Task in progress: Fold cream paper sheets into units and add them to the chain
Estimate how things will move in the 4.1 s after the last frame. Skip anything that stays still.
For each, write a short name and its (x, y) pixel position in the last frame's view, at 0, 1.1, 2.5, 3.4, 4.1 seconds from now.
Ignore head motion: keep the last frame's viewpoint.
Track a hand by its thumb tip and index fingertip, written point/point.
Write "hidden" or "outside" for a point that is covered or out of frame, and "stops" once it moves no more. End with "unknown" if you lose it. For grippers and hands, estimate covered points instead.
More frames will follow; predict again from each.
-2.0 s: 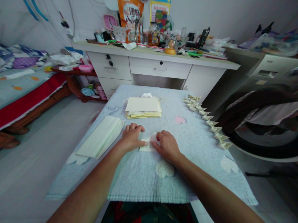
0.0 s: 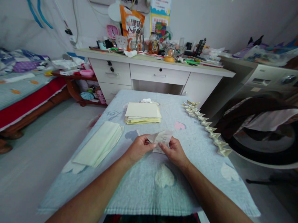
left hand: (158, 145)/(158, 140) (146, 149)/(153, 148) (141, 151)/(145, 151) (142, 151)/(142, 152) (153, 146)/(152, 148)
right hand: (160, 144)/(158, 140) (171, 145)/(166, 143) (172, 148)/(168, 147) (168, 147)/(167, 149) (167, 144)/(167, 147)

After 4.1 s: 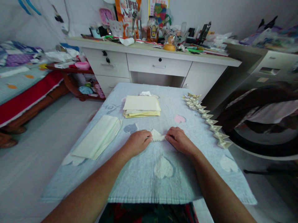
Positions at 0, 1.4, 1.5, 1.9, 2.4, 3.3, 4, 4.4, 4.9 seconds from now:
left hand: (152, 139)/(152, 141) (151, 139)/(152, 136) (151, 138)/(154, 135) (153, 140)/(154, 141) (156, 149)/(160, 141) (158, 152)/(161, 140) stops
right hand: (166, 137)/(167, 140) (166, 136)/(168, 140) (165, 136)/(168, 140) (165, 136)/(168, 139) (165, 136)/(169, 139) (163, 137)/(166, 129) (166, 138)/(168, 125) (171, 134)/(169, 126) (162, 138)/(158, 137)

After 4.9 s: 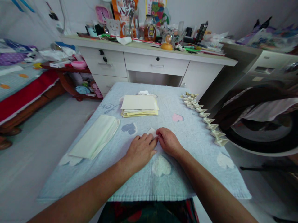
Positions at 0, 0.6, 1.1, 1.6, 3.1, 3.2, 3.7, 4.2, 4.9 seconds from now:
left hand: (156, 151)/(158, 139) (146, 156)/(150, 139) (138, 157)/(140, 139) (152, 159)/(152, 141) (150, 154)/(147, 144) (149, 155)/(146, 145) (150, 145)/(148, 141) (152, 139)/(153, 137) (148, 130)/(150, 131)
right hand: (160, 137)/(156, 136) (155, 138)/(156, 137) (154, 138)/(156, 137) (155, 137)/(156, 137) (162, 137)/(164, 122) (164, 137)/(166, 122) (164, 138)/(162, 131) (161, 139)/(159, 134) (158, 136)/(157, 136)

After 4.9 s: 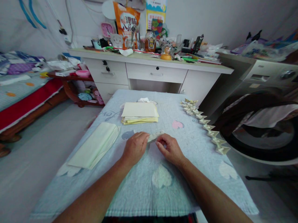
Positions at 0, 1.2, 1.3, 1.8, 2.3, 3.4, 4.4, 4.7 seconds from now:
folded cream paper sheet: (154, 137) (156, 144) (157, 140) (157, 142) (158, 137) (158, 141) (160, 146) (160, 147)
left hand: (148, 138)/(150, 138) (155, 144)/(159, 138) (155, 145)/(159, 138) (156, 146)/(157, 137) (156, 146)/(154, 131) (152, 147)/(154, 133) (153, 139)/(156, 136) (156, 141)/(157, 139)

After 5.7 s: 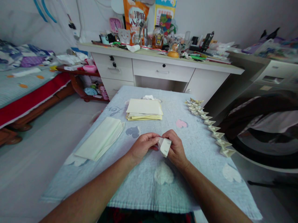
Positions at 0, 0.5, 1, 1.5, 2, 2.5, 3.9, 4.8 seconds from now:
folded cream paper sheet: (164, 146) (162, 145) (159, 145) (160, 141) (160, 143) (162, 139) (157, 144) (155, 144)
left hand: (160, 139)/(162, 139) (159, 137)/(160, 139) (157, 136)/(157, 137) (156, 133)/(157, 137) (159, 137)/(159, 140) (154, 137)/(154, 126) (157, 140)/(156, 142) (156, 139)/(152, 142)

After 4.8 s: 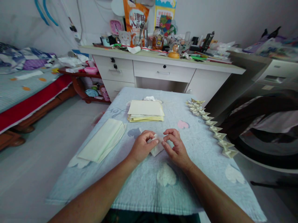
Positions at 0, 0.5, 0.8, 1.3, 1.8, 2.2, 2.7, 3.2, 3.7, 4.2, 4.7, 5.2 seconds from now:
folded cream paper sheet: (157, 146) (158, 145) (159, 144) (159, 145) (159, 147) (157, 140) (157, 141) (158, 140) (160, 142) (164, 145) (166, 149) (167, 150)
left hand: (158, 141)/(154, 143) (158, 139)/(157, 141) (159, 142)/(158, 143) (160, 145)/(157, 144) (159, 142)/(159, 143) (156, 136)/(155, 137) (156, 136)/(153, 137) (159, 140)/(157, 138) (161, 144)/(160, 144) (159, 146)/(167, 146) (160, 148)/(166, 149) (160, 150)/(169, 152)
right hand: (164, 142)/(164, 143) (161, 146)/(161, 144) (164, 140)/(162, 139) (162, 143)/(159, 142) (162, 143)/(162, 142) (163, 142)/(164, 140) (161, 143)/(163, 146) (164, 140)/(164, 143) (163, 144)/(161, 143) (168, 141)/(161, 136) (169, 144)/(166, 144) (171, 147)/(170, 148)

